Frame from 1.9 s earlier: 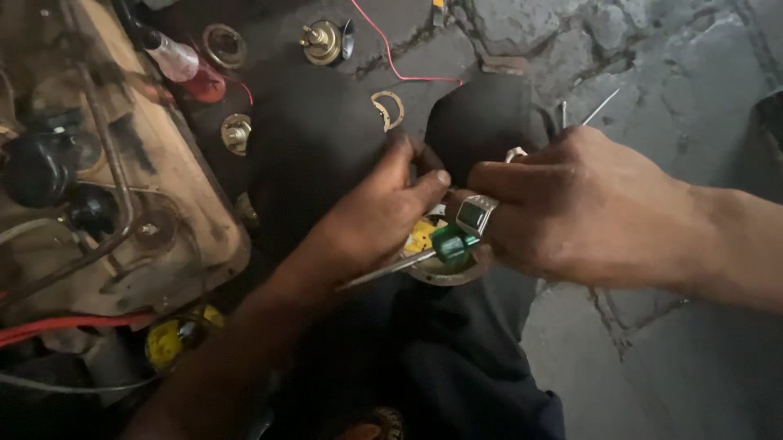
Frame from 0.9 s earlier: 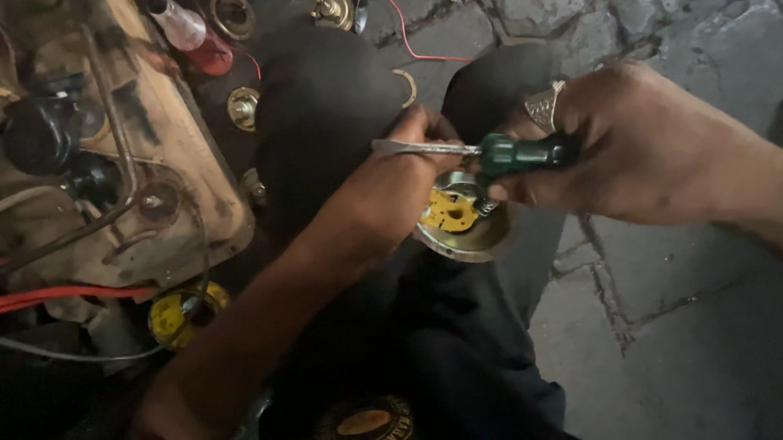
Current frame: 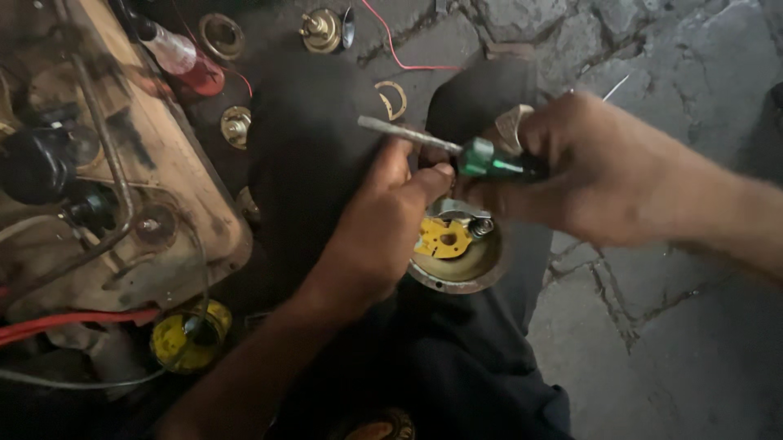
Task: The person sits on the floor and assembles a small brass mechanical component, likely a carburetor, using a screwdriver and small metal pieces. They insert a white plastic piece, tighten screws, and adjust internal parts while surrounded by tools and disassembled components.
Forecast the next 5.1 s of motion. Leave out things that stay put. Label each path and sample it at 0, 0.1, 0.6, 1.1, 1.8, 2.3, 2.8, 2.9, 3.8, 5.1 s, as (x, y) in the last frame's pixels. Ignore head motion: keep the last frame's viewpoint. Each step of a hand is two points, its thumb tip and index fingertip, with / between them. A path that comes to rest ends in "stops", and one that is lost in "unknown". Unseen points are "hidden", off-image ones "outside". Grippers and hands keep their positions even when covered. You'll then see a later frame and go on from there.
green-handled flathead screwdriver: (466, 154) (489, 162) (494, 165) (503, 184) (507, 219) (517, 213) (514, 212) (518, 215) (511, 212) (511, 206)
round brass housing with yellow insert: (456, 244) (459, 252) (468, 258) (458, 260) (447, 249) (452, 248) (447, 250) (454, 255) (451, 261) (455, 267)
left hand: (441, 170)/(452, 156) (447, 173)/(450, 168) (457, 178)/(456, 171) (442, 183)/(442, 177) (436, 198)/(448, 186) (444, 210)/(458, 201) (445, 221)/(458, 196) (448, 225)/(461, 201) (439, 223)/(451, 209) (437, 233)/(457, 217)
right hand: (480, 204)/(500, 197) (482, 208)/(484, 201) (490, 212)/(479, 208) (496, 226)/(475, 206) (480, 256)/(482, 220) (487, 243)/(485, 217) (484, 242)/(486, 219) (477, 243)/(487, 224) (464, 250)/(480, 228) (463, 245)/(478, 233)

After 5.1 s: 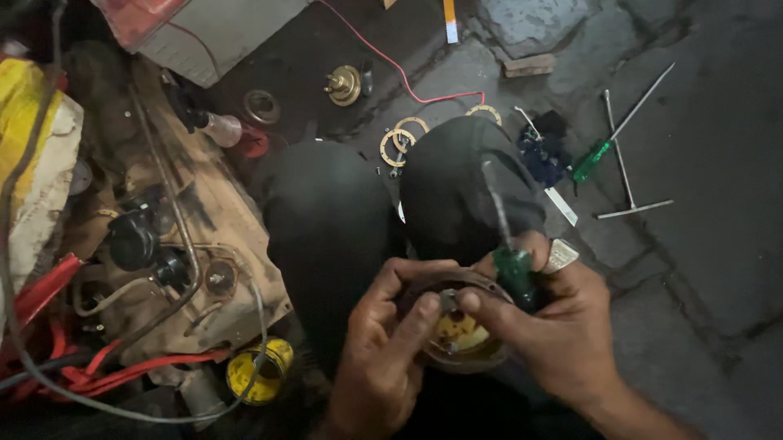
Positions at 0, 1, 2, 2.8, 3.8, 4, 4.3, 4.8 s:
green-handled flathead screwdriver: (511, 254) (515, 255) (507, 263) (541, 338) (517, 331) (508, 327) (523, 348) (515, 334)
left hand: (429, 294)/(453, 273) (448, 320)/(454, 282) (444, 313)/(451, 292) (433, 301)/(435, 277) (439, 298)/(432, 276) stops
right hand: (468, 297)/(482, 284) (480, 306)/(491, 292) (474, 316)/(489, 304) (546, 353)/(555, 312) (520, 359)/(533, 309) (513, 353)/(523, 302) (522, 365)/(532, 316) (514, 355)/(526, 311)

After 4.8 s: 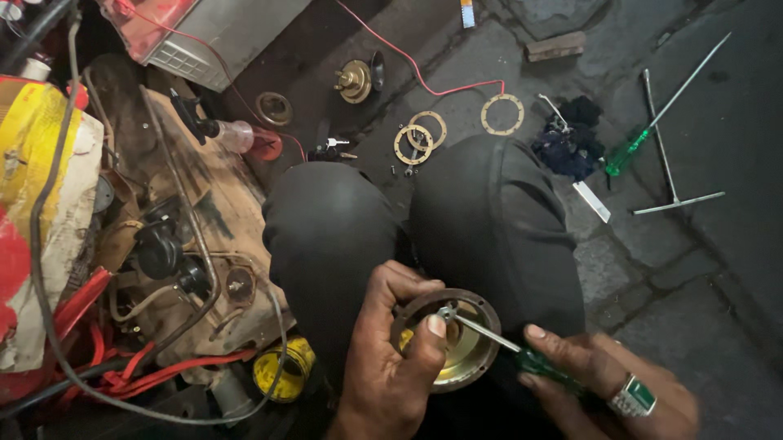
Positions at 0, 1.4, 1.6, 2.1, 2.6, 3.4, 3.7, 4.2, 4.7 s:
green-handled flathead screwdriver: (524, 354) (523, 350) (603, 310) (539, 321) (523, 318) (587, 386) (587, 386) (620, 399) (488, 252)
round brass housing with yellow insert: (448, 339) (445, 341) (453, 353) (471, 393) (456, 380) (484, 407) (483, 409) (501, 425) (454, 338)
left hand: (438, 323)/(435, 299) (439, 329)/(431, 301) (451, 350)/(446, 325) (430, 385)/(418, 296) (342, 347)/(401, 277) (413, 435)/(436, 318) outside/(485, 364) outside/(487, 390) (403, 311)/(454, 286)
right hand: (523, 374)/(534, 331) (532, 384)/(539, 339) (580, 358)/(574, 312) (506, 369)/(513, 328) (498, 349)/(512, 348) (550, 412)/(561, 388) (548, 411)/(553, 378) (564, 427)/(567, 369) (485, 287)/(500, 309)

